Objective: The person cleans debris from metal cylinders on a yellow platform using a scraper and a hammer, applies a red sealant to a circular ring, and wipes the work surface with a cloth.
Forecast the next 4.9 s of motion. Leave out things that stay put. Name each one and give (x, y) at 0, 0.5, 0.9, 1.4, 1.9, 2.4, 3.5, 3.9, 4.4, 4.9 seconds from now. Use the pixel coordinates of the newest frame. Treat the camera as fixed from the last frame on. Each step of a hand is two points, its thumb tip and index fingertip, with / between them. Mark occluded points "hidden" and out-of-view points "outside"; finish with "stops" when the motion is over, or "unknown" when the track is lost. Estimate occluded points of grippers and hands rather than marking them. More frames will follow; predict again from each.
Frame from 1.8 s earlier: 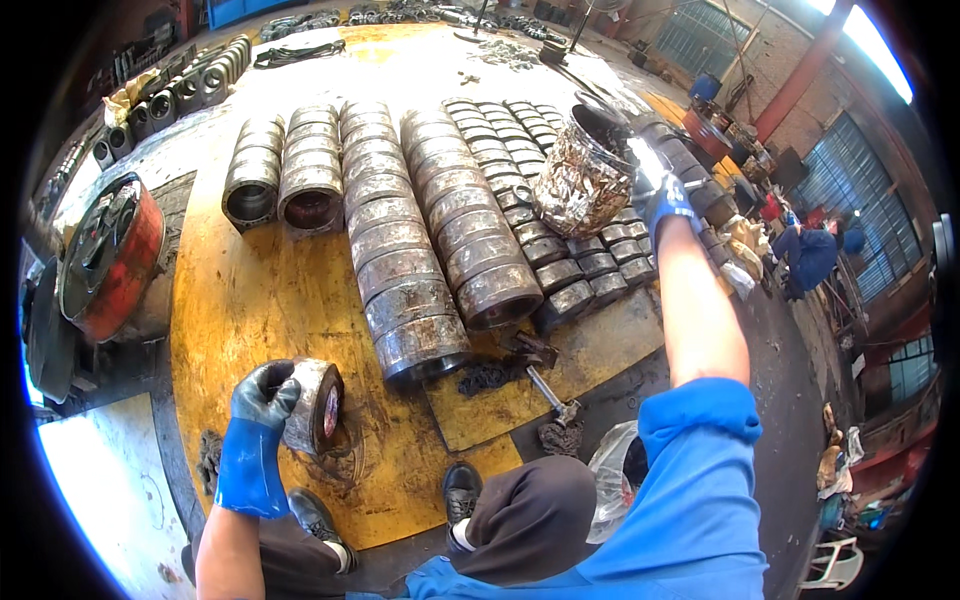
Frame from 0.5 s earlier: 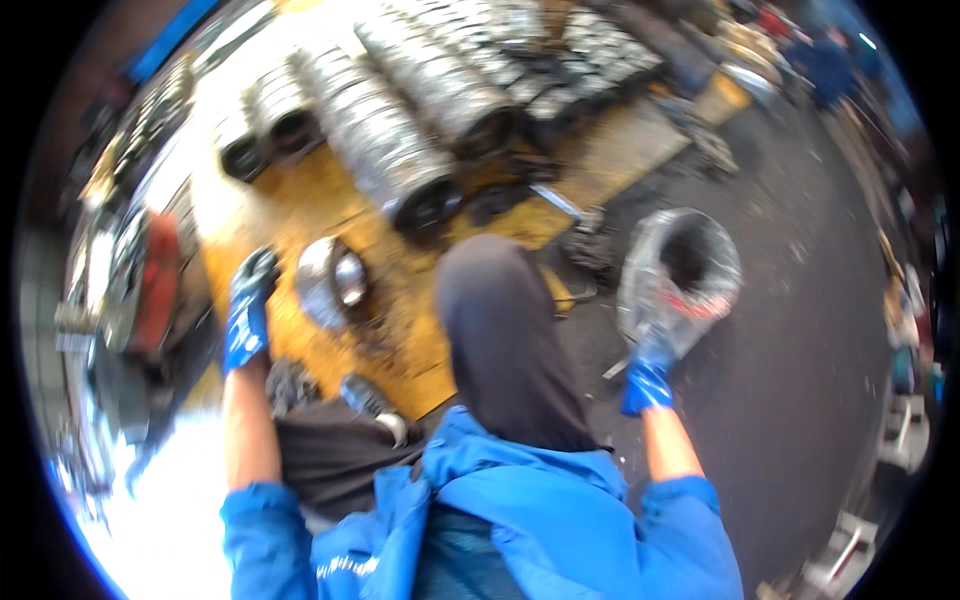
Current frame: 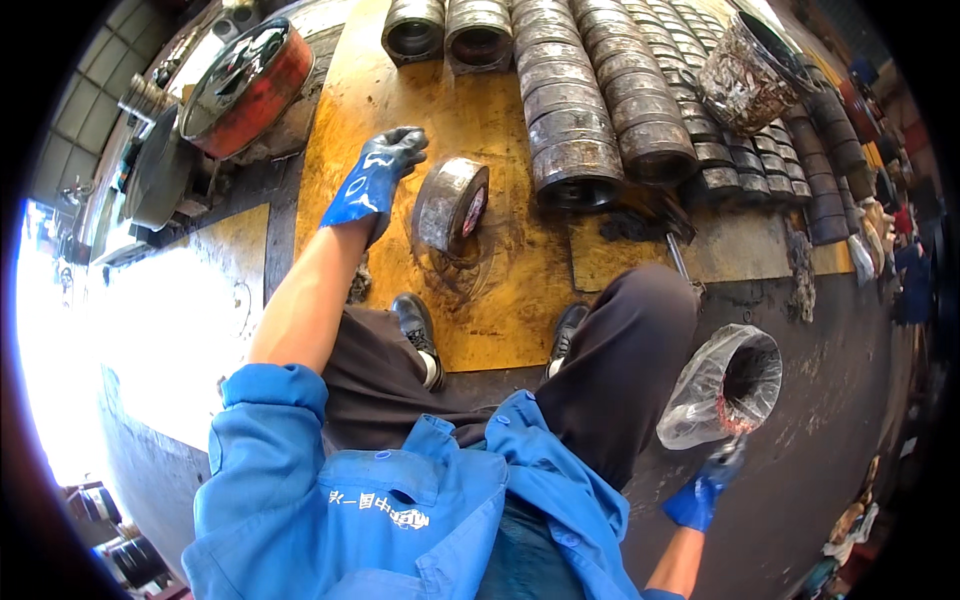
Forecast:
T-handled flat metal scraper: (730, 438) (590, 212) (542, 231) (687, 101) (674, 263) (647, 253) (648, 246) stops
left hand: (417, 134)/(416, 133) (408, 123)/(408, 122) (377, 108)/(383, 104) (390, 128)/(395, 123) (402, 149)/(402, 148) (410, 161)/(407, 156) (440, 178)/(425, 165) (425, 177)/(410, 164) (427, 190)/(402, 180) (462, 186)/(434, 163)
right hand: (730, 440)/(743, 424) (630, 248)/(619, 230) (569, 255)/(566, 247) (708, 125)/(692, 121) (687, 284)/(673, 283) (654, 267)/(642, 263) (637, 442)/(633, 455) (676, 282)/(664, 294) (678, 188)/(669, 191) (679, 202)/(676, 204)

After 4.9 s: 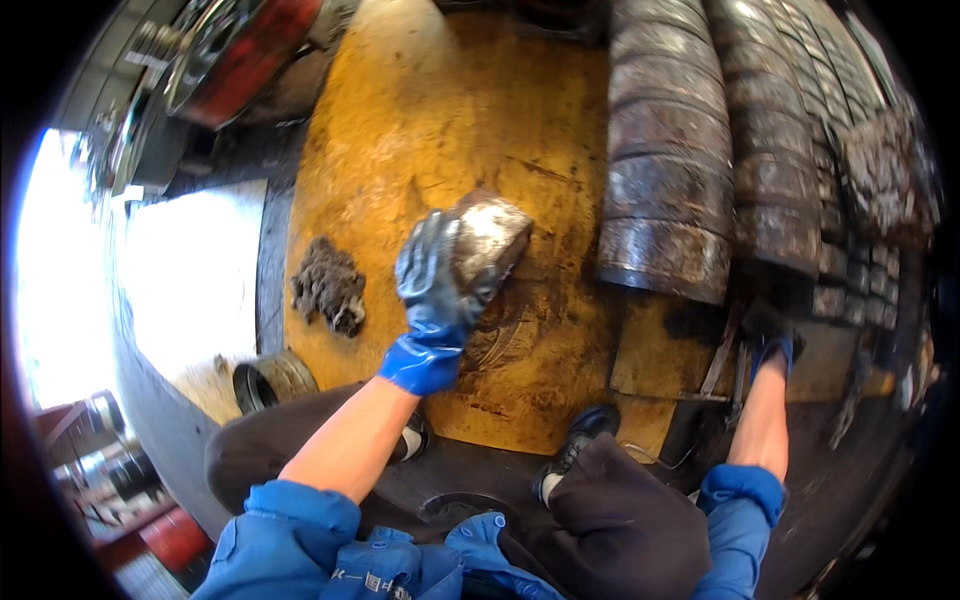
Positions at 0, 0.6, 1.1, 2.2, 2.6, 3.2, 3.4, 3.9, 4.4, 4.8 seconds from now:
thick steel bearing ring: (480, 247) (481, 264) (463, 264) (460, 270) (465, 262) (468, 264) (472, 267) (492, 253) (499, 253) (490, 191)
rectangular trowel with wooden handle: (765, 322) (787, 255) (541, 112) (447, 209) (426, 172) (412, 132) (425, 100) (598, 257) (596, 278) (602, 280)
left hand: (493, 263)/(454, 219) (509, 269)/(473, 217) (489, 275)/(471, 238) (483, 272)/(467, 233) (484, 269)/(468, 234) (484, 268)/(473, 236) (492, 269)/(477, 231) (459, 234)/(459, 223) (458, 241)/(461, 247) (487, 128)/(479, 134)
right hand: (774, 304)/(769, 301) (785, 244)/(793, 207) (543, 110)/(542, 97) (437, 214)/(439, 212) (419, 193)/(419, 192) (409, 133)/(405, 141) (431, 91)/(415, 77) (618, 227)/(607, 244) (607, 280)/(587, 268) (609, 285)/(591, 271)

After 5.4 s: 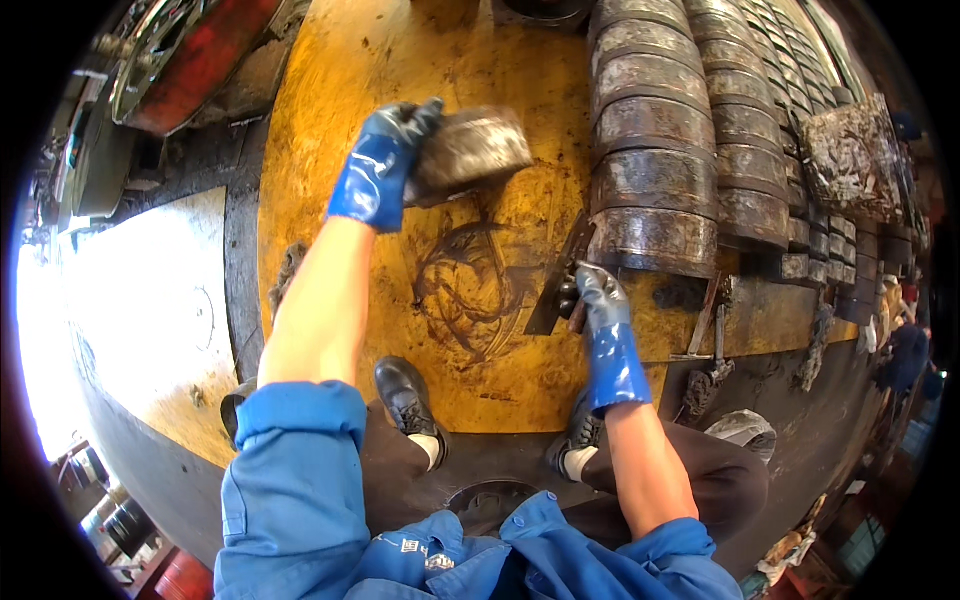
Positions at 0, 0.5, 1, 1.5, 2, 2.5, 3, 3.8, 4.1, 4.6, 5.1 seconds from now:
thick steel bearing ring: (465, 154) (471, 135) (457, 125) (460, 131) (462, 143) (458, 148) (464, 147) (482, 142) stops
rectangular trowel with wooden handle: (562, 274) (556, 222) (550, 151) (487, 253) (471, 254) (498, 244) (527, 235) (532, 217) (540, 176) (534, 262) (622, 312)
left hand: (437, 101)/(433, 123) (499, 146)/(480, 88) (478, 101)/(457, 58) (480, 105)/(462, 57) (486, 115)/(465, 65) (496, 135)/(478, 81) (499, 141)/(485, 87) (505, 152)/(478, 89) (497, 147)/(480, 89) stops
right hand: (577, 272)/(576, 267) (551, 225)/(566, 223) (544, 174)/(553, 168) (481, 273)/(489, 267) (469, 268)/(473, 262) (398, 259)/(397, 257) (519, 269)/(517, 265) (532, 207)/(529, 209) (550, 167)/(542, 166) (547, 256)/(541, 257) (598, 319)/(607, 314)

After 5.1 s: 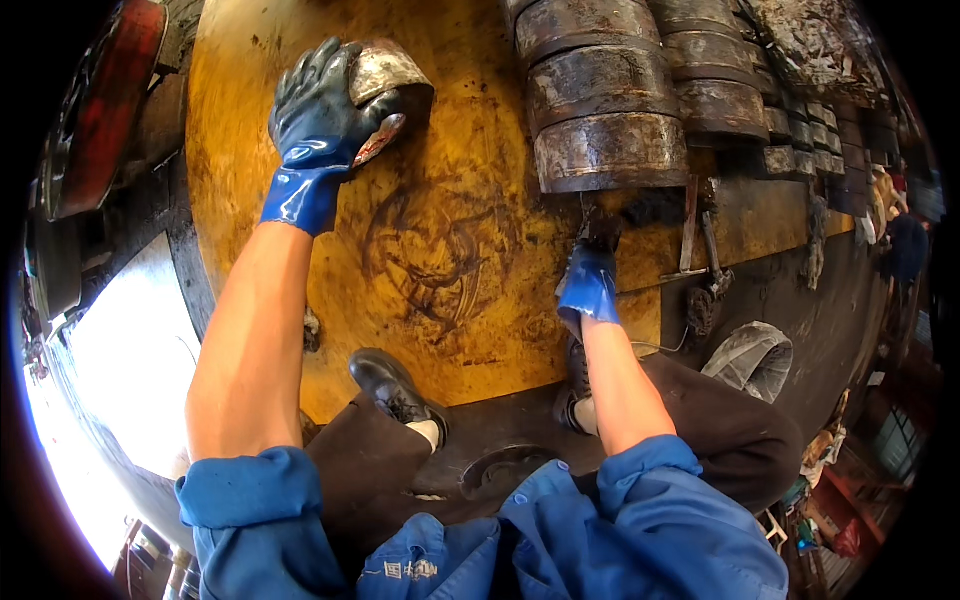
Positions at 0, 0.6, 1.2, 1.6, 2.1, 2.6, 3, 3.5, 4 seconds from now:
thick steel bearing ring: (375, 96) (384, 92) (389, 87) (375, 97) (377, 105) (384, 109) (387, 110) (391, 116) (393, 116)
rectangular trowel with wooden handle: (597, 240) (575, 244) (586, 246) (539, 229) (392, 326) (423, 302) (426, 368) (420, 327) (459, 332)
right hand: (572, 253)/(581, 246) (549, 260)/(564, 245) (554, 261)/(564, 264) (518, 250)/(531, 243) (393, 331)/(397, 339) (418, 301)/(422, 308) (429, 368)/(438, 370) (420, 326)/(431, 335) (460, 334)/(471, 333)

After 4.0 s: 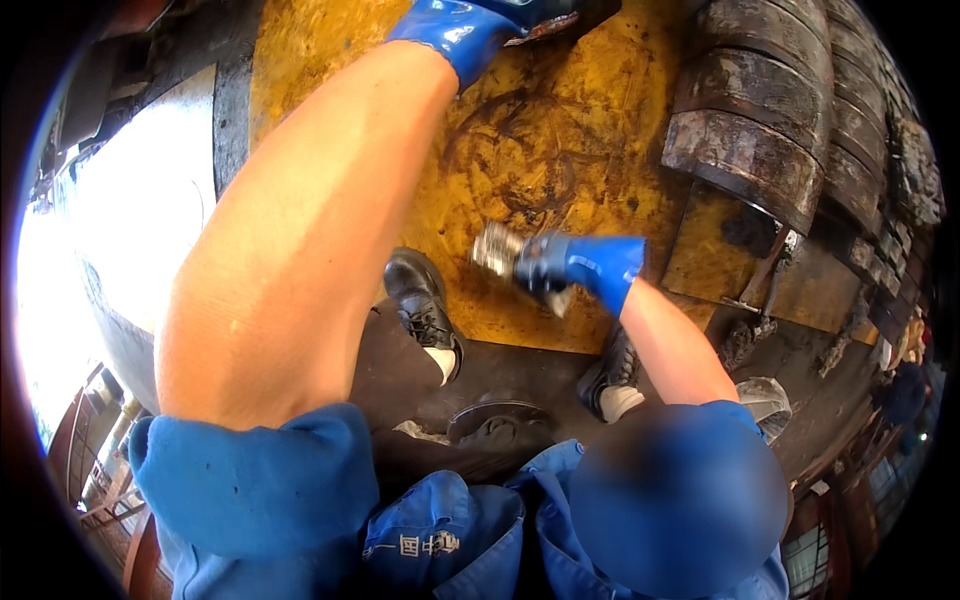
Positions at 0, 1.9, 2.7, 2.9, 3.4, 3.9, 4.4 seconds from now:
thick steel bearing ring: (547, 15) outside (546, 10) (542, 10) (517, 2) stops
rectangular trowel with wooden handle: (519, 267) (573, 132) (667, 267) (580, 249) (574, 227) (544, 224) (628, 238)
left hand: outside outside outside outside (454, 157)/(463, 151) (501, 181)/(513, 183) (485, 111)/(520, 112)
right hand: (520, 270)/(529, 273) (583, 137)/(574, 139) (668, 274)/(648, 249) (603, 269)/(603, 269) (596, 249)/(598, 251) (562, 241)/(566, 237) (646, 272)/(641, 248)

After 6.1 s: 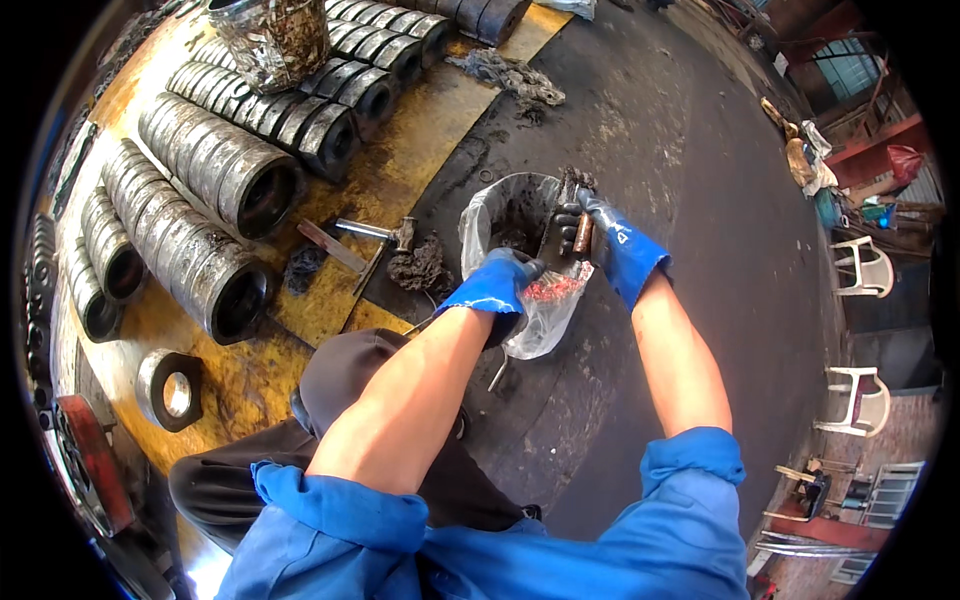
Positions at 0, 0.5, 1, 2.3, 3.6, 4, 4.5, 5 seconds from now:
rectangular trowel with wooden handle: (578, 219) (578, 228) (572, 271) (595, 211) (585, 268) (599, 271) (571, 276) (602, 278)
left hand: (545, 272)/(531, 272) (552, 259)/(541, 257) (550, 247)/(534, 245) (542, 247)/(544, 227) (558, 256)/(548, 244) (553, 276)/(553, 269) (576, 264)/(567, 255) (564, 242)/(555, 233)
right hand: (579, 193)/(577, 211) (582, 206)/(564, 223) (566, 267)/(565, 282) (576, 235)/(592, 225) (606, 296)/(600, 287) (622, 298)/(609, 291) (541, 313)/(536, 305) (607, 304)/(606, 298)

